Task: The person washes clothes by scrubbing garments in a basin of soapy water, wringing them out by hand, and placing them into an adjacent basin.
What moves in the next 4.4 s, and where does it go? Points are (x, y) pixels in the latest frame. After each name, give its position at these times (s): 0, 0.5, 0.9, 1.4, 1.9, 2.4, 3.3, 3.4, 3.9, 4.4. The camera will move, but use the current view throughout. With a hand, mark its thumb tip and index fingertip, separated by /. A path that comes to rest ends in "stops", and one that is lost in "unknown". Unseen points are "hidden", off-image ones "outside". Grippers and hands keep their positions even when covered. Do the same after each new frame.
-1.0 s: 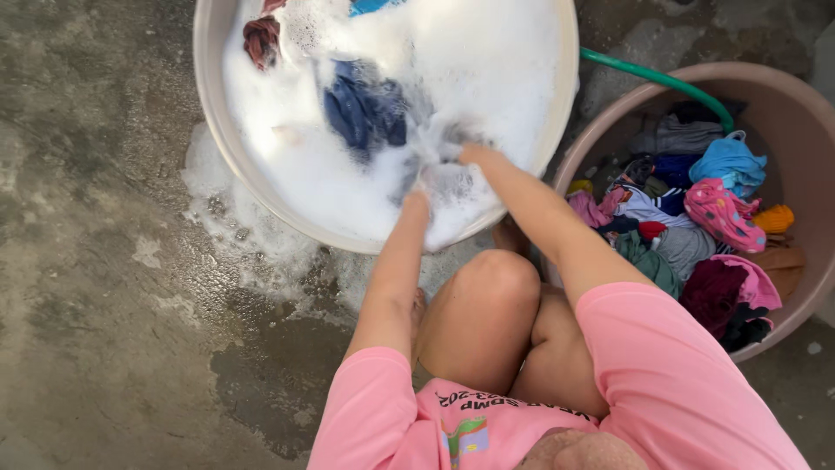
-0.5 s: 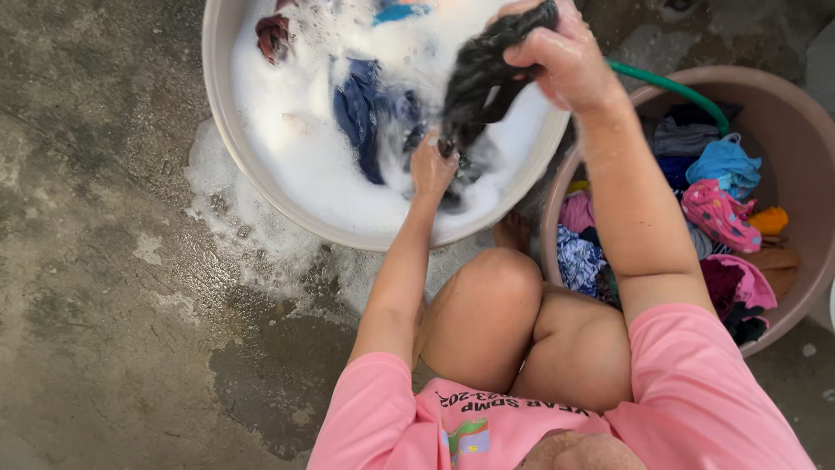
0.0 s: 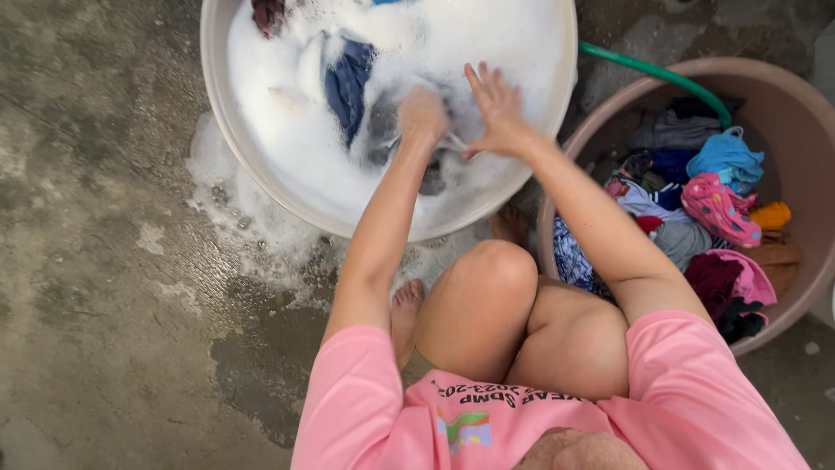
dark olive-black garment: (407, 133) (440, 75) (471, 111) (464, 144) (625, 208) (729, 276) (782, 120) stops
blue-and-white patterned garment: (571, 257) (571, 257) (571, 257) (571, 257) (571, 257) (571, 257) (571, 257) (571, 257) (571, 257) (637, 215)
dark navy garment: hidden hidden hidden hidden hidden hidden (595, 244) (595, 244) (604, 218) (702, 236)
green garment: (652, 260) (652, 260) (652, 260) (652, 260) (652, 260) (690, 235) (761, 187) (772, 169) stops
black garment: (741, 321) (741, 321) (741, 321) (741, 321) (741, 321) (741, 321) (786, 271) (774, 248) stops
left hand: (465, 121)/(443, 101) (380, 75)/(430, 56) (504, 139)/(485, 135) (477, 95)/(476, 108) (572, 167)/(570, 172) (595, 272)/(656, 246) (657, 170)/(691, 142) (642, 188)/(683, 163) (565, 223)/(597, 202) (523, 171)/(534, 149)
right hand: (466, 154)/(470, 78) (438, 84)/(473, 49) (494, 68)/(434, 75) (428, 184)/(430, 176) (600, 180)/(614, 172) (621, 263)/(692, 267) (720, 192)/(760, 190) (657, 213)/(713, 208) (549, 240)/(584, 214) (646, 216)/(655, 212)

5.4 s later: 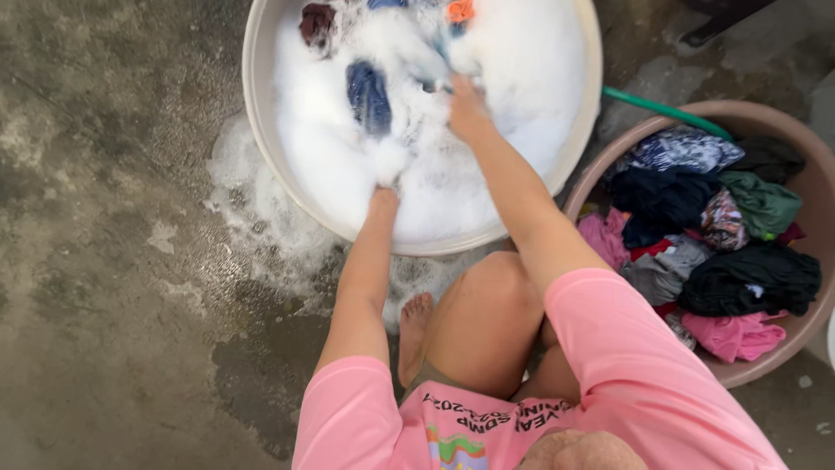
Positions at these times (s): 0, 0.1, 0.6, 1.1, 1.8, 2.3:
teal garment: (441, 63) (449, 84) (469, 152) (449, 130) (456, 146) (462, 157)
left hand: (418, 158)/(389, 130) (411, 145)/(382, 124) (477, 179)/(458, 143) (456, 172)/(428, 129) (406, 131)/(425, 119) (446, 189)/(433, 159)
right hand: (448, 110)/(435, 87) (454, 144)/(445, 128) (463, 159)/(470, 142) (482, 154)/(452, 110) (393, 169)/(413, 155) (460, 160)/(463, 115)

